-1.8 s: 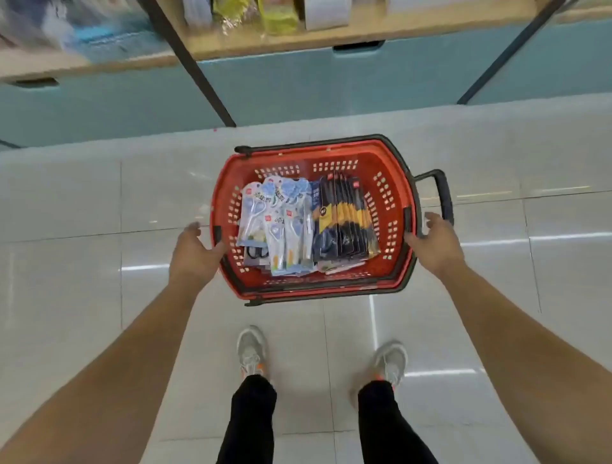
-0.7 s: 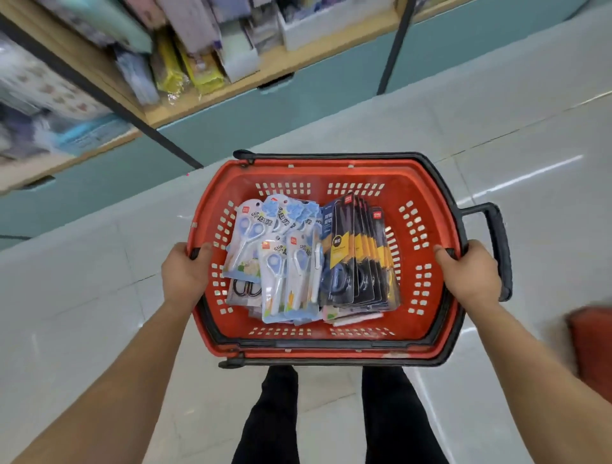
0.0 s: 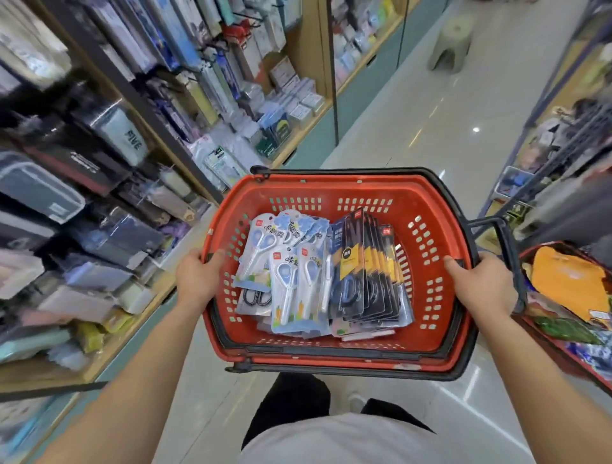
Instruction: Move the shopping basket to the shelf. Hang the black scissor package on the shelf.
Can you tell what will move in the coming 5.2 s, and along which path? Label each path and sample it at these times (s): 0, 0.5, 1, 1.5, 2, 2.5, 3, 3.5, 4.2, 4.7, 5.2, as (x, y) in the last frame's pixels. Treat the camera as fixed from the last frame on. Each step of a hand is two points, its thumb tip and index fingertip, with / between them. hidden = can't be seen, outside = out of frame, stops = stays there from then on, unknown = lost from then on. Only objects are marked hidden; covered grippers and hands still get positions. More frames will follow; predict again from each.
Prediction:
red shopping basket: (339, 273) (375, 126) (433, 37) outside outside outside outside outside outside stops
bunch of white scissor packages: (287, 271) (332, 121) (399, 32) outside outside outside outside outside outside outside outside
left hand: (221, 249)/(219, 263) (291, 94)/(285, 106) (368, 6)/(362, 17) outside outside outside outside outside outside outside outside
right hand: (445, 252)/(460, 267) (462, 120)/(476, 137) (509, 36)/(518, 51) outside outside outside outside outside outside outside outside

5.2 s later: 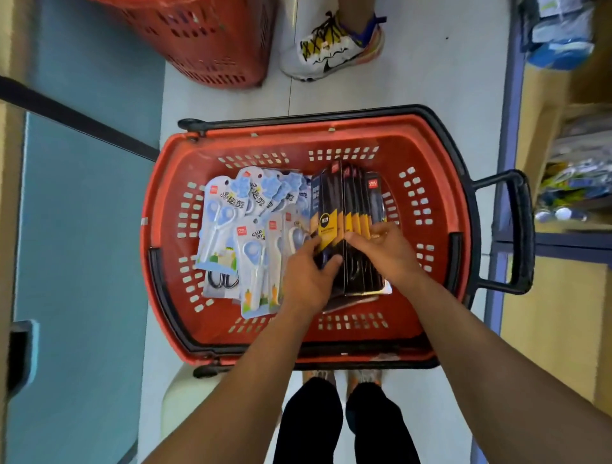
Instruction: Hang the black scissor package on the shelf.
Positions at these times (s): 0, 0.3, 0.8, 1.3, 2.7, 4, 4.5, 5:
black scissor package: (331, 228) (337, 228) (350, 224) (384, 256) hidden hidden hidden hidden
left hand: (338, 255)/(326, 240) (336, 256)/(326, 245) (362, 267)/(344, 242) (379, 268)/(370, 259) unknown
right hand: (344, 233)/(362, 227) (341, 240)/(345, 247) (356, 244)/(357, 242) (388, 275)/(385, 260) unknown

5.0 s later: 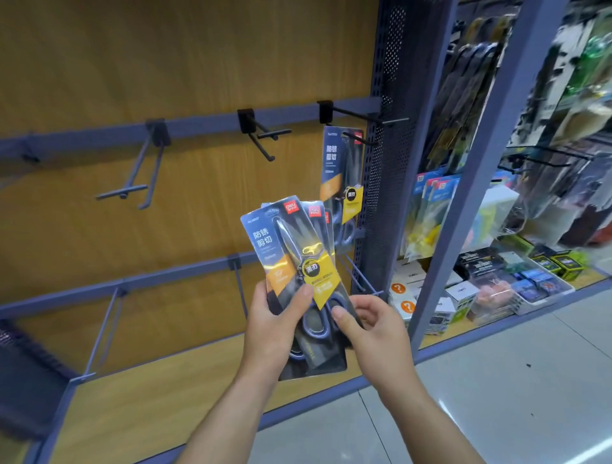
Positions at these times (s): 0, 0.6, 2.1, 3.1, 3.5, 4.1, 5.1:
black scissor package: (298, 277) (371, 225) (329, 183) (329, 183) hidden hidden hidden
black scissor package: hidden (284, 275) (301, 264) (374, 221) (344, 198) (343, 148) hidden
black scissor package: hidden hidden (264, 262) (281, 262) (288, 264) (336, 245) (344, 190)
left hand: (320, 289)/(296, 279) (298, 280)/(278, 262) (290, 275)/(275, 260) (281, 271)/(272, 255) (288, 273)/(280, 257) (306, 282)/(295, 257) (286, 291)/(279, 273)
right hand: (333, 310)/(340, 303) (388, 264)/(388, 266) (327, 294)/(333, 286) (397, 246)/(406, 238) (357, 216)/(362, 211) (343, 277)/(347, 248) (340, 229)/(366, 207)

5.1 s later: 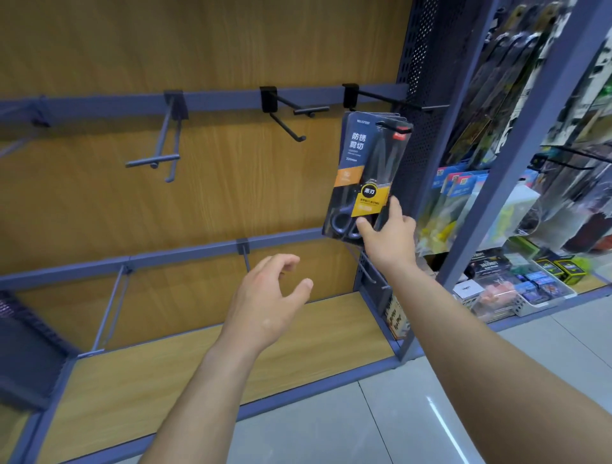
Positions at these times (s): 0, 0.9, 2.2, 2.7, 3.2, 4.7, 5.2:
black scissor package: hidden hidden hidden hidden hidden (412, 213) (382, 195)

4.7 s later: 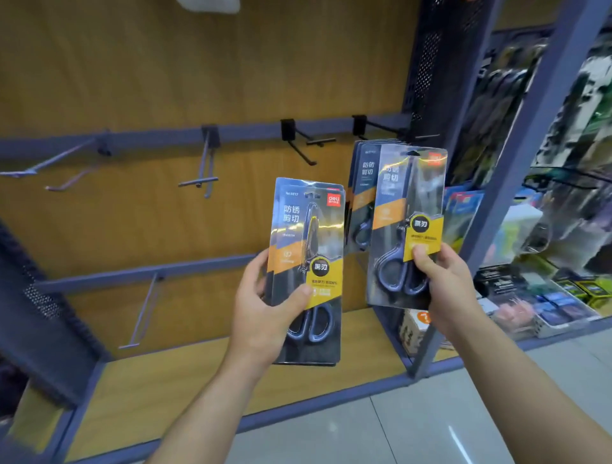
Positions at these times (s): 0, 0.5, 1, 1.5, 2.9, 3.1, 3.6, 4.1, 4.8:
black scissor package: (406, 227) (381, 211) (371, 194) (371, 194) hidden hidden hidden hidden hidden
black scissor package: (306, 271) (297, 272) (298, 284) (325, 273) (371, 200) (371, 200) hidden hidden hidden
black scissor package: hidden hidden hidden (259, 273) (283, 275) (284, 279) (360, 237) (400, 226) (363, 203)
left hand: (309, 291)/(282, 252) (303, 291)/(277, 253) (311, 297)/(282, 265) (297, 286)/(270, 254) (306, 288)/(277, 255) (310, 293)/(284, 259) (302, 291)/(275, 254) (304, 291)/(277, 252) (308, 294)/(282, 257)
right hand: (413, 247)/(407, 244) (391, 222)/(395, 202) (311, 333)/(317, 287) (340, 304)/(338, 303) (346, 265)/(349, 257) (309, 316)/(315, 286) (389, 273)/(385, 267) (423, 253)/(426, 251) (359, 265)/(356, 265)

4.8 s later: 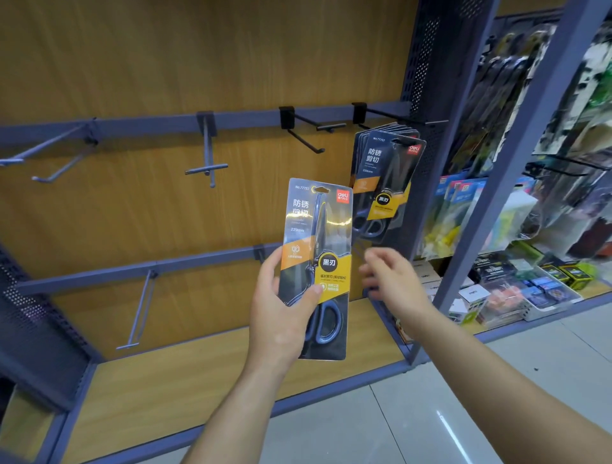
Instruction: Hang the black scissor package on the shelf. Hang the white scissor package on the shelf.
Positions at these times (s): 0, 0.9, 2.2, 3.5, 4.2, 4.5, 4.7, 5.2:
black scissor package: (316, 268) (411, 210) (386, 204) hidden hidden hidden hidden hidden
left hand: (320, 285)/(292, 247) (330, 300)/(326, 284) outside/(70, 422) unknown
right hand: (367, 254)/(362, 254) (411, 247)/(411, 224) (144, 439)/(168, 387) unknown

